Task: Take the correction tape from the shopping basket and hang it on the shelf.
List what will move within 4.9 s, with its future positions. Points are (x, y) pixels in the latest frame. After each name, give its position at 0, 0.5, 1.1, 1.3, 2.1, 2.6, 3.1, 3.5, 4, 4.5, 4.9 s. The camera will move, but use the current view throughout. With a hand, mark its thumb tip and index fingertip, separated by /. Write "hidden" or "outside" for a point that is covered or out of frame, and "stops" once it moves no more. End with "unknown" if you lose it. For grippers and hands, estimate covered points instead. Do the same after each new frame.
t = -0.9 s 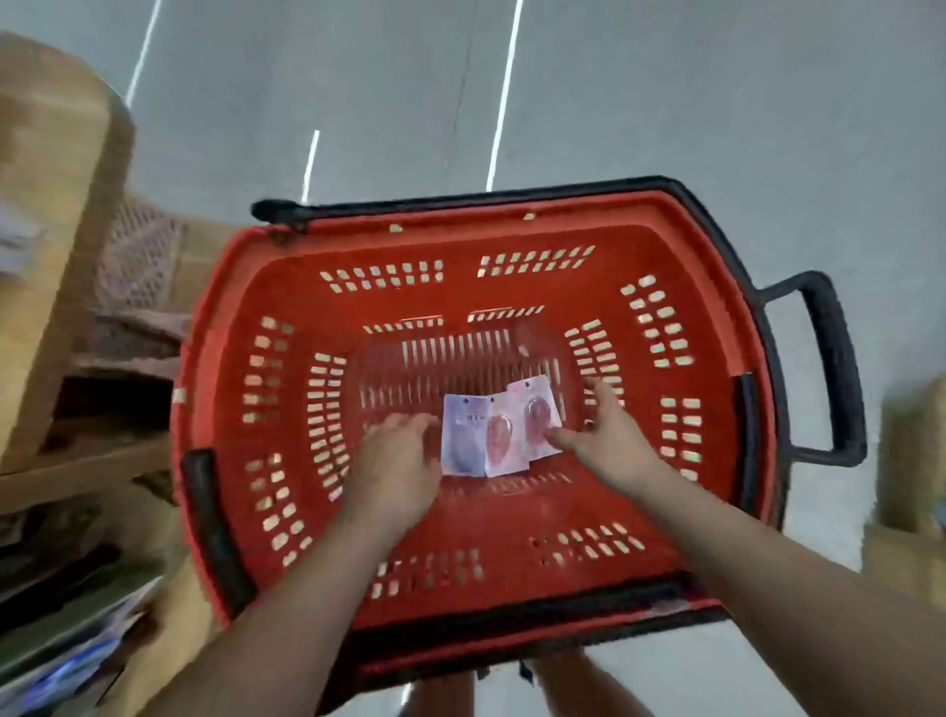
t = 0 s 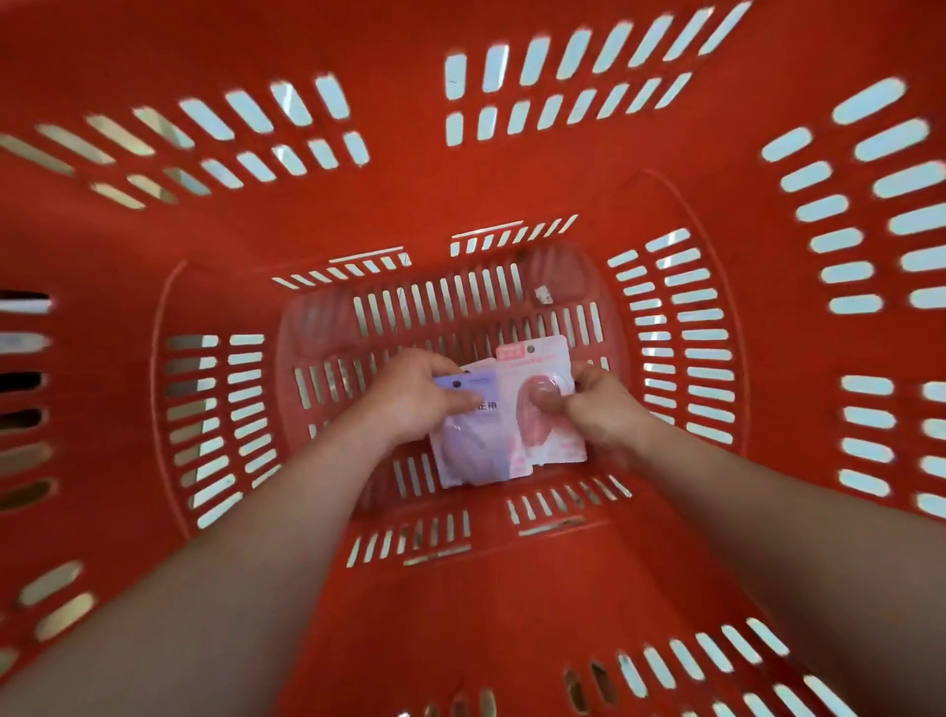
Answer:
pink correction tape pack: (542, 402) (554, 371) hidden hidden hidden hidden hidden hidden hidden hidden hidden
right hand: (530, 395)/(534, 385) (555, 367)/(552, 307) unknown

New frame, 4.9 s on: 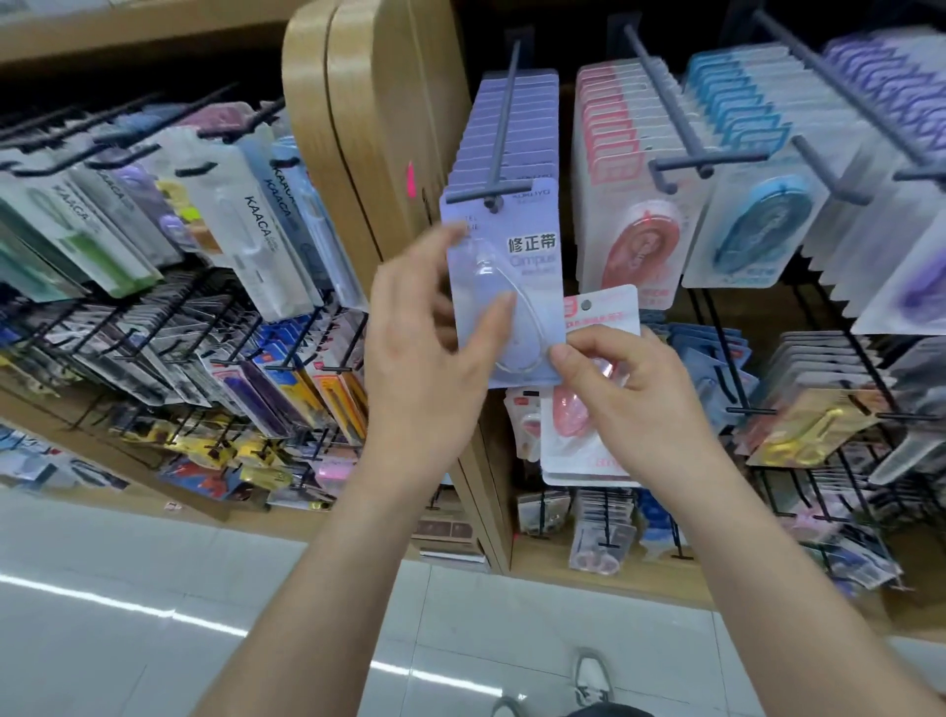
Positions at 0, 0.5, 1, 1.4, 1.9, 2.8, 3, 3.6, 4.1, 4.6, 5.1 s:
purple correction tape pack: (506, 284) (503, 269) (511, 252) stops
pink correction tape pack: (591, 381) (611, 385) (578, 415) (596, 393) (654, 297) (653, 281) (644, 254) (663, 230) hidden hidden hidden
pink correction tape pack: hidden hidden (588, 521) (642, 459) (656, 427) (700, 413) (757, 372) (726, 380) (660, 299) (659, 275) (656, 266)
left hand: (504, 292)/(466, 221) (513, 313)/(461, 224) (564, 328)/(553, 305) (584, 294)/(578, 316) (673, 192)/(660, 216) (668, 307)/(640, 236) (651, 274)/(623, 203) (688, 289)/(700, 277) (689, 209)/(678, 195) (682, 178)/(677, 169) (627, 258)/(641, 206)
right hand: (552, 346)/(544, 367) (590, 387)/(576, 315) (571, 435)/(580, 310) (607, 409)/(582, 359) (671, 349)/(631, 374) (686, 346)/(669, 361) (741, 361)/(793, 290) (734, 387)/(726, 326) (690, 356)/(661, 382) (670, 341)/(668, 376) (673, 321)/(663, 355)

